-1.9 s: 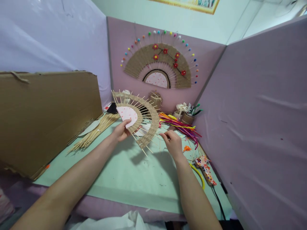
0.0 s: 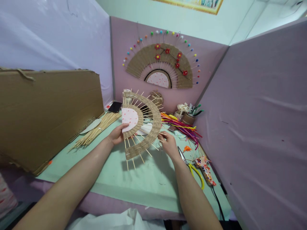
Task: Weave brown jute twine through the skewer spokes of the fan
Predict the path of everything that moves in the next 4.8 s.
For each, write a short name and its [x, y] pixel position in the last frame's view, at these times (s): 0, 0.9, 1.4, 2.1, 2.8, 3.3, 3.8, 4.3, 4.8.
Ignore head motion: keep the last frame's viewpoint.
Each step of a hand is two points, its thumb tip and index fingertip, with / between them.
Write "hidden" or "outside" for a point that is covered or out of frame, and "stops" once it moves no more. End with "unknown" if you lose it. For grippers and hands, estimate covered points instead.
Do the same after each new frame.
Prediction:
woven skewer fan with pink dotted center: [139, 125] [137, 126] [138, 128] [135, 126] [137, 131] [136, 131] [135, 132] stops
brown jute twine strand: [159, 140] [163, 137] [162, 137] [157, 137] [160, 138] [164, 138] stops
left hand: [129, 125]/[135, 123] [128, 125]/[134, 124] [129, 126]/[134, 124] [125, 124]/[133, 124] [128, 127]/[135, 126] [128, 127]/[134, 127] [127, 128]/[133, 126] [126, 129]/[133, 129] [125, 130]/[132, 130]
right hand: [159, 134]/[157, 137] [166, 131]/[165, 132] [164, 132]/[162, 133] [164, 133]/[162, 135] [163, 132]/[162, 136] [167, 130]/[166, 133] [169, 130]/[168, 131] [166, 131]/[166, 134] [167, 131]/[166, 132]

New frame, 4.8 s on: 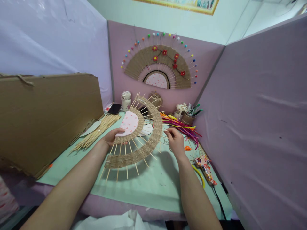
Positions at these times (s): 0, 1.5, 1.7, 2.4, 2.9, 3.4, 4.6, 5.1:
woven skewer fan with pink dotted center: [135, 135] [138, 142] [137, 143] [137, 146] [136, 146] [137, 148] [134, 154] [134, 157]
brown jute twine strand: [164, 137] [168, 135] [169, 135] [172, 131] [173, 132] [172, 131] [170, 133] [169, 133]
left hand: [125, 132]/[132, 131] [128, 134]/[136, 134] [129, 132]/[136, 134] [129, 135]/[136, 137] [129, 135]/[135, 136] [131, 136]/[136, 138] [128, 140]/[133, 141] [128, 144]/[132, 145]
right hand: [166, 131]/[165, 133] [168, 130]/[167, 132] [167, 130]/[166, 132] [174, 128]/[173, 130] [175, 128]/[176, 130] [174, 129]/[174, 130] stops

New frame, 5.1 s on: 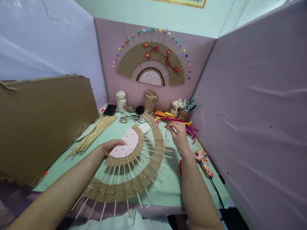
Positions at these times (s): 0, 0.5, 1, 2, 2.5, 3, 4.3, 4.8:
woven skewer fan with pink dotted center: [132, 157] [132, 160] [132, 161] [131, 153] [123, 140] [130, 130] [135, 142] [134, 152]
brown jute twine strand: [166, 131] [167, 131] [168, 133] [154, 114] [156, 113] [164, 111] [166, 115] [173, 116]
left hand: [125, 145]/[130, 145] [125, 146]/[128, 147] [125, 147]/[129, 148] [120, 138]/[125, 140] [113, 128]/[121, 122] [123, 114]/[124, 110] [130, 123]/[131, 123] [134, 135]/[135, 133]
right hand: [169, 127]/[167, 128] [169, 127]/[169, 129] [170, 128]/[170, 131] [152, 114]/[152, 116] [157, 110]/[158, 112] [167, 107]/[167, 109] [166, 118]/[164, 119] [173, 113]/[174, 118]

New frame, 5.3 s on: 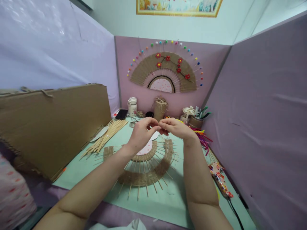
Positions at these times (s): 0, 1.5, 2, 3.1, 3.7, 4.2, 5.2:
woven skewer fan with pink dotted center: [143, 160] [142, 163] [142, 168] [140, 161] [137, 163] [135, 163] [130, 172]
brown jute twine strand: [159, 125] [171, 134] [171, 134] [170, 119] [172, 121] [170, 122] [168, 124]
left hand: [160, 126]/[160, 126] [150, 144]/[144, 144] [152, 150]/[148, 148] [143, 135]/[145, 137] [143, 137]/[143, 139] [139, 137]/[139, 138] [137, 145]/[138, 146]
right hand: [160, 124]/[161, 132] [176, 120]/[173, 122] [179, 119]/[176, 121] [174, 115]/[169, 120] [172, 121]/[173, 122] [171, 121]/[171, 122] [170, 124]/[171, 121]

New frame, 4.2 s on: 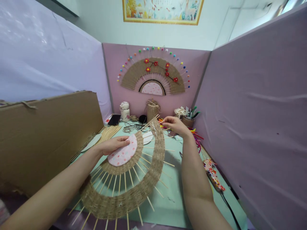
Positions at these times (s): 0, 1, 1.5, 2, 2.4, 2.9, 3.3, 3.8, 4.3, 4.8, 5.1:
woven skewer fan with pink dotted center: [129, 169] [125, 179] [125, 179] [125, 180] [125, 181] [126, 177] [127, 175] [132, 175] [130, 183] stops
brown jute twine strand: [161, 125] [160, 127] [161, 126] [159, 127] [159, 127] [160, 124] [157, 122] [158, 124] [154, 128] [156, 129] [158, 131]
left hand: [131, 142]/[133, 143] [130, 151]/[132, 152] [130, 149]/[133, 149] unknown
right hand: [162, 124]/[163, 124] [161, 126]/[162, 123] [163, 126]/[163, 124] [161, 127]/[161, 124] [161, 127]/[160, 124] [163, 123]/[162, 120] [158, 127]/[158, 121] [159, 126]/[158, 125] [155, 130]/[154, 129] [159, 130]/[157, 130] [159, 134]/[156, 134]

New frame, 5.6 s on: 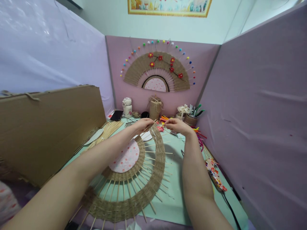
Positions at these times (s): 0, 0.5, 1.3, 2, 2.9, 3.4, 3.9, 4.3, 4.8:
woven skewer fan with pink dotted center: [130, 179] [130, 179] [129, 179] [126, 177] [134, 158] [132, 162] [133, 162] [134, 159] [134, 159]
brown jute twine strand: [162, 125] [163, 125] [160, 130] [158, 130] [157, 121] [160, 120] [160, 123] [156, 124] [157, 124]
left hand: [155, 123]/[155, 124] [155, 123]/[155, 125] [155, 122]/[154, 124] [127, 147]/[132, 144] [127, 136]/[129, 133] [127, 139]/[128, 136] [127, 138]/[129, 136] [126, 137]/[127, 134] [126, 137]/[126, 135]
right hand: [165, 126]/[165, 127] [165, 127]/[165, 128] [162, 134]/[160, 134] [160, 133]/[157, 132] [159, 120]/[158, 120] [163, 119]/[161, 120] [162, 124]/[159, 124] [155, 127]/[152, 126] [160, 125]/[157, 125]

